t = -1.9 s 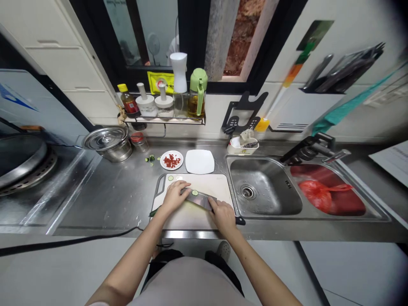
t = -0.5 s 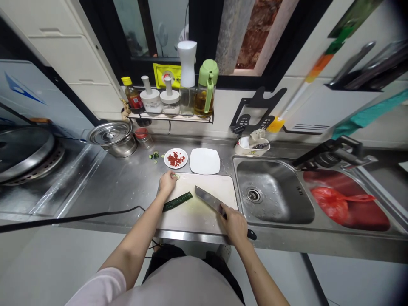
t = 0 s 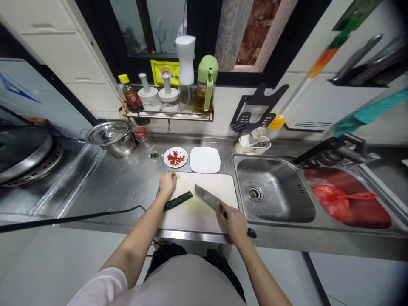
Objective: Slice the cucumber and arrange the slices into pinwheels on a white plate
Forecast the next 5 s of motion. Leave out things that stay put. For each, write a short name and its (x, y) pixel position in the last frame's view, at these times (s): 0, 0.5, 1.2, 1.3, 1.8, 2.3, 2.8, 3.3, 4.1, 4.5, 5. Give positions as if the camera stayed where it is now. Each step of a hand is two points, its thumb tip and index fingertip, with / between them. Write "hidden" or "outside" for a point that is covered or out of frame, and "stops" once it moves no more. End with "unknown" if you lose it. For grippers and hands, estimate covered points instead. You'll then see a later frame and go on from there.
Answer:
kitchen knife with black handle: (215, 203) (214, 203) (205, 202) (203, 203) (199, 201) (198, 201) (193, 194) (198, 203) (197, 203) (195, 200) (198, 204)
left hand: (175, 176)/(175, 175) (176, 178)/(178, 177) (188, 197)/(191, 195) stops
right hand: (222, 212)/(222, 204) (221, 212)/(220, 204) (211, 211)/(211, 211) (210, 210)/(209, 211) (206, 210)/(205, 209) (204, 209)/(203, 208) (200, 203)/(199, 203) (205, 213)/(203, 212) (204, 211)/(202, 211) (202, 208)/(200, 208) (206, 215)/(205, 215)

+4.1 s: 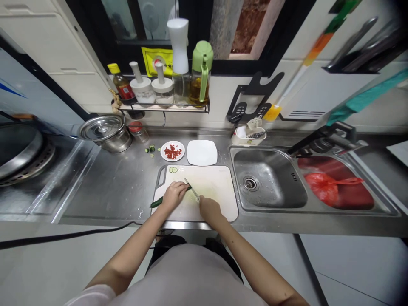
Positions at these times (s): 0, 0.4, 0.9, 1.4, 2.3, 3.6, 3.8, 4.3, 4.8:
kitchen knife with black handle: (196, 195) (194, 191) (197, 196) (195, 192) (195, 192) (197, 192) (198, 193) (204, 187) (206, 192)
left hand: (187, 188)/(190, 187) (187, 189)/(190, 187) (187, 188)/(190, 186) (187, 187)/(190, 186) (187, 188)/(190, 187) (187, 188)/(190, 187) (187, 187)/(190, 185) (180, 177)/(182, 172) (191, 185)/(192, 182)
right hand: (203, 202)/(201, 202) (201, 198)/(199, 199) (205, 205)/(203, 205) (203, 200)/(200, 200) (204, 200)/(201, 200) (205, 200)/(202, 200) (206, 199)/(203, 200) (213, 194)/(211, 184) (216, 198)/(211, 188)

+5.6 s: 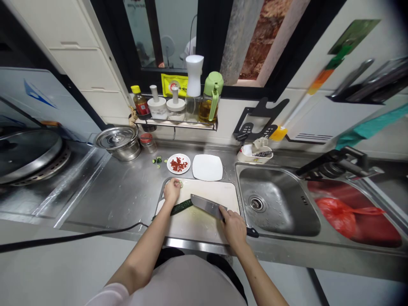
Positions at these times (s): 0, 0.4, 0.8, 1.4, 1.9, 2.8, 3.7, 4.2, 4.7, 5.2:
kitchen knife with black handle: (213, 209) (214, 209) (214, 209) (213, 207) (211, 206) (200, 208) (196, 204) (199, 210) stops
left hand: (179, 184)/(178, 182) (180, 182)/(179, 181) (181, 181)/(180, 182) (171, 184)/(171, 181) (181, 199)/(183, 199) (187, 206)/(192, 202) stops
right hand: (223, 219)/(220, 207) (223, 219)/(221, 208) (224, 218)/(221, 207) (223, 217)/(220, 209) (220, 216)/(217, 209) (207, 217)/(206, 216) (202, 214)/(201, 213) (206, 220)/(204, 219) (207, 221)/(204, 221) (205, 218)/(202, 217)

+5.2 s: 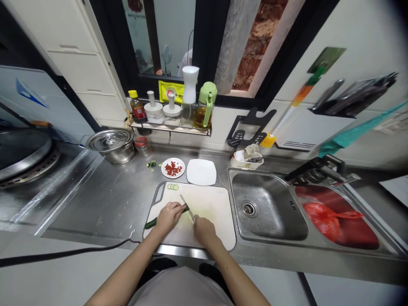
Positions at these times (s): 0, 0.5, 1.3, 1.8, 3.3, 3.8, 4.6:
kitchen knife with black handle: (191, 214) (191, 213) (191, 212) (191, 213) (191, 213) (197, 218) (204, 213)
left hand: (183, 210)/(187, 207) (183, 210)/(187, 207) (182, 210)/(187, 208) (182, 210)/(187, 207) (183, 211)/(187, 209) (182, 210)/(186, 207) (184, 203)/(185, 198)
right hand: (199, 223)/(196, 222) (200, 224)/(196, 223) (199, 224)/(196, 222) (200, 223)/(196, 222) (198, 223)/(194, 220) (205, 228)/(202, 226) (209, 224)/(210, 210)

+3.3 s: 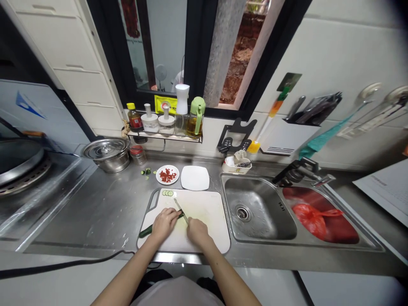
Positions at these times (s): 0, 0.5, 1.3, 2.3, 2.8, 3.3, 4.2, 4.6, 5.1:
kitchen knife with black handle: (185, 217) (191, 221) (198, 216) (204, 222) (204, 221) (204, 220) (198, 216) (192, 216) (187, 218)
thin round cucumber slice: hidden hidden (188, 206) (170, 193) stops
left hand: (177, 216)/(181, 214) (177, 214)/(180, 211) (178, 206)/(179, 201) (170, 192)/(169, 193) (172, 191)/(171, 191) (172, 191)/(170, 193) (174, 214)/(176, 213) (177, 217)/(179, 214) (177, 214)/(180, 213)
right hand: (193, 226)/(189, 224) (199, 230)/(196, 230) (203, 227)/(203, 212) (214, 234)/(212, 222) (213, 232)/(212, 221) (211, 230)/(210, 220) (204, 223)/(203, 220) (197, 224)/(197, 226) (193, 226)/(193, 227)

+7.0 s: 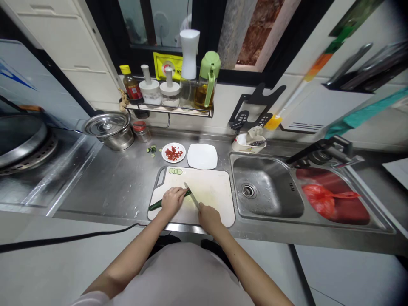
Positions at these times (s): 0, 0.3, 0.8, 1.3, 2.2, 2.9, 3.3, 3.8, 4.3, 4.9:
kitchen knife with black handle: (194, 201) (193, 199) (192, 197) (193, 197) (191, 194) (192, 197) (193, 197) (199, 199) (199, 198) (203, 200)
left hand: (185, 193)/(187, 191) (185, 192)/(187, 191) (185, 192)/(188, 190) (185, 192)/(188, 191) (185, 192)/(188, 191) (185, 192)/(188, 191) (184, 192)/(187, 190) (184, 192)/(187, 191) (180, 188)/(180, 186) (189, 189)/(189, 186)
right hand: (202, 210)/(200, 210) (201, 208)/(199, 207) (200, 206)/(197, 205) (201, 206)/(197, 205) (198, 203)/(196, 202) (200, 205)/(197, 204) (200, 206)/(197, 206) (206, 208)/(204, 209) (208, 207)/(205, 204) (207, 209)/(206, 197)

